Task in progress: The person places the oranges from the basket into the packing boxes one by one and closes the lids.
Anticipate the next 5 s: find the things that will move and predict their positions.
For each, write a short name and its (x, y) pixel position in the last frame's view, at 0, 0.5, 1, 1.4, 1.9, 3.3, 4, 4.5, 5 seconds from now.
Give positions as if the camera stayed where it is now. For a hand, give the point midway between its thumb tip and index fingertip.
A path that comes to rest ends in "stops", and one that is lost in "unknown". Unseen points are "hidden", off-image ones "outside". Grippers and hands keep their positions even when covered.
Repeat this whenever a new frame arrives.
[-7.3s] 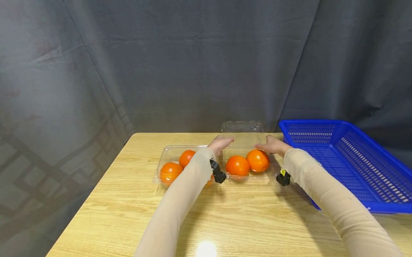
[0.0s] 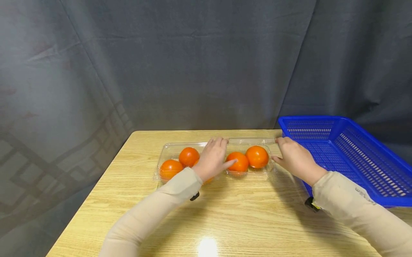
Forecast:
left hand: (235, 152) (233, 159) (233, 162) (232, 166) (231, 170) (225, 174) stops
right hand: (279, 151) (279, 155) (280, 161) (280, 164) (280, 168) (281, 175) stops

